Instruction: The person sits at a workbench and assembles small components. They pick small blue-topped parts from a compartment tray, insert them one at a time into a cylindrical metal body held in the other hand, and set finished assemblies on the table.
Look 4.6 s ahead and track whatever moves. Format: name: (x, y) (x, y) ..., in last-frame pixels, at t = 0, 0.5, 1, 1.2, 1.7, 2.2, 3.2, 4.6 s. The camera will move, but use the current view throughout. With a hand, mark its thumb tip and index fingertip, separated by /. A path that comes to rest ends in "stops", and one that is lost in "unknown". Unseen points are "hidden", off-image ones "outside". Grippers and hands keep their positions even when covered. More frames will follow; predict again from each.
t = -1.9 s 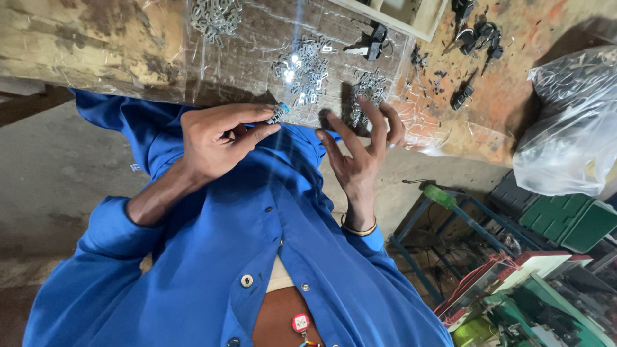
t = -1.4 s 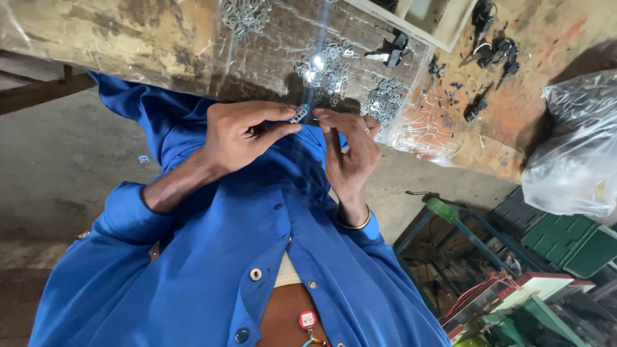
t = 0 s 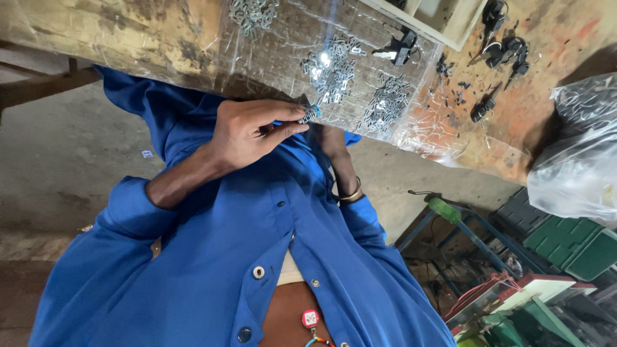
black-headed key: (400, 48) (400, 48) (400, 48) (400, 48) (400, 48) (400, 48) (400, 48) (337, 121)
left hand: (302, 127)/(299, 112) (302, 128)/(298, 113) (302, 127)/(299, 111) (302, 128)/(299, 112) (295, 130)/(298, 118) (301, 129)/(299, 115) (298, 139)/(302, 129) (303, 122)/(306, 108)
right hand: (311, 116)/(309, 103) (327, 125)/(320, 114) (319, 131)/(317, 119) (307, 152)/(304, 146) (315, 129)/(330, 115) (353, 133)/(369, 127) (313, 138)/(328, 112) (344, 127)/(353, 112)

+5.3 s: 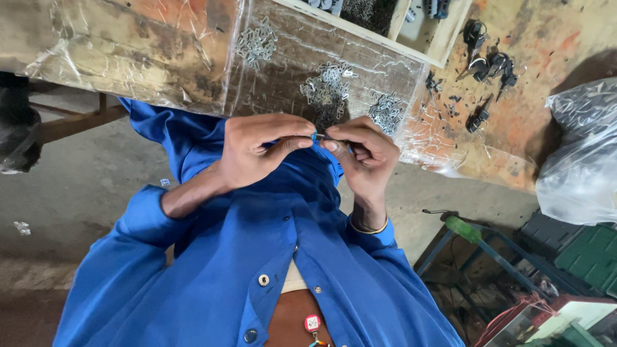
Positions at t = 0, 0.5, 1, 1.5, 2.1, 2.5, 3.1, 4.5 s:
blue-capped lock cylinder: (311, 138) (308, 147) (293, 159) hidden hidden hidden hidden hidden
black-headed key: (330, 140) (321, 149) (305, 162) hidden hidden hidden hidden hidden
left hand: (305, 141)/(306, 128) (292, 144)/(282, 137) (277, 157)/(263, 151) (284, 111)/(280, 96) (289, 106)/(292, 97) (288, 107)/(290, 98) (291, 111)/(296, 105) (282, 118)/(282, 98)
right hand: (326, 144)/(333, 131) (324, 155)/(325, 151) (306, 168)/(309, 166) (297, 132)/(305, 126) (300, 128)/(310, 124) (299, 125)/(311, 118) (304, 119)/(312, 119) (300, 134)/(307, 131)

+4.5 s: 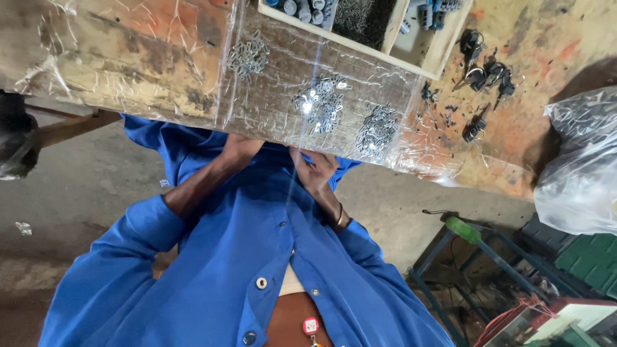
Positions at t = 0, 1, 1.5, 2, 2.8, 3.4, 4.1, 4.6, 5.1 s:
black-headed key: (470, 45) (470, 45) (470, 45) (470, 45) (470, 45) (470, 45) (470, 45) (470, 45) (476, 77)
left hand: (276, 129)/(276, 108) (278, 122)/(280, 120) (286, 118)/(287, 113) (279, 123)/(279, 112) (281, 121)/(281, 105) (277, 142)/(276, 122) (283, 199)/(278, 184) (293, 201)/(289, 183) (366, 82)/(372, 63)
right hand: (294, 145)/(301, 143) (292, 145)/(302, 138) (300, 134)/(306, 123) (301, 138)/(324, 123) (302, 138)/(320, 125) (297, 163)/(302, 153) (304, 203)/(303, 194) (506, 58)/(523, 40) (463, 72)/(471, 62)

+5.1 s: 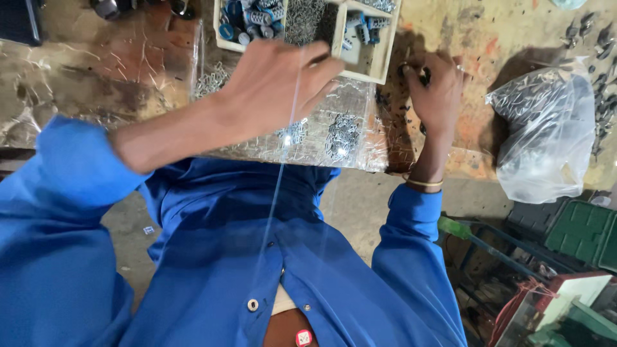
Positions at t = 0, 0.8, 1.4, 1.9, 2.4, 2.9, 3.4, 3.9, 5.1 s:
black-headed key: (422, 73) (350, 90) (348, 83) (346, 76) stops
blue-capped lock cylinder: hidden hidden (303, 6) outside outside (310, 6) outside outside (306, 9)
right hand: (411, 71)/(414, 61) (353, 97)/(358, 81) (329, 49)/(331, 35) (328, 21)/(330, 4) (343, 0)/outside (325, 8)/outside (317, 20)/(320, 2) outside (316, 4)/outside

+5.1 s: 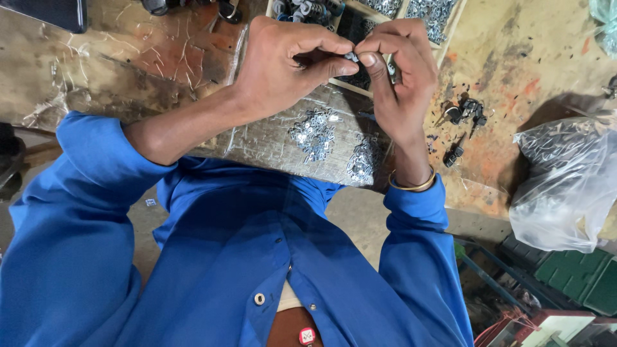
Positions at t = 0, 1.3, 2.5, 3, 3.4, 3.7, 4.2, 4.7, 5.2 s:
blue-capped lock cylinder: (352, 57) (357, 56) (360, 55) (358, 50) (358, 48) (357, 45) (358, 48) (349, 53) (312, 125)
left hand: (350, 65)/(346, 44) (350, 62)/(352, 41) (347, 61)/(346, 46) (345, 57)/(345, 40) (344, 54)/(344, 40) (346, 54)/(344, 39) (344, 58)/(343, 44) (332, 65)/(332, 53) (297, 127)/(298, 117)
right hand: (362, 52)/(365, 46) (370, 44)/(372, 47) (370, 47)/(367, 33) (361, 63)/(356, 44) (371, 51)/(363, 35) (377, 41)/(378, 32) (389, 47)/(389, 17) (377, 128)/(383, 118) (321, 190)/(338, 175)

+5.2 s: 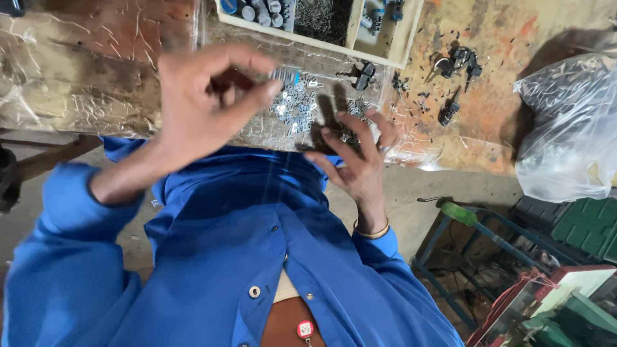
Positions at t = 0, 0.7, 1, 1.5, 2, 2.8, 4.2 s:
blue-capped lock cylinder: (285, 76) (273, 137) (276, 138) (263, 135) (261, 137) (263, 133) (239, 138)
left hand: (270, 80)/(269, 67) (268, 150)/(265, 135) (268, 151)/(266, 136) (257, 150)/(254, 135) (256, 150)/(251, 138) (258, 146)/(251, 133) (236, 147)/(230, 136)
right hand: (311, 154)/(327, 135) (298, 147)/(295, 137) (288, 145)/(296, 125) (286, 158)/(294, 135) (289, 157)/(297, 140) (291, 137)/(289, 128) (246, 140)/(238, 125)

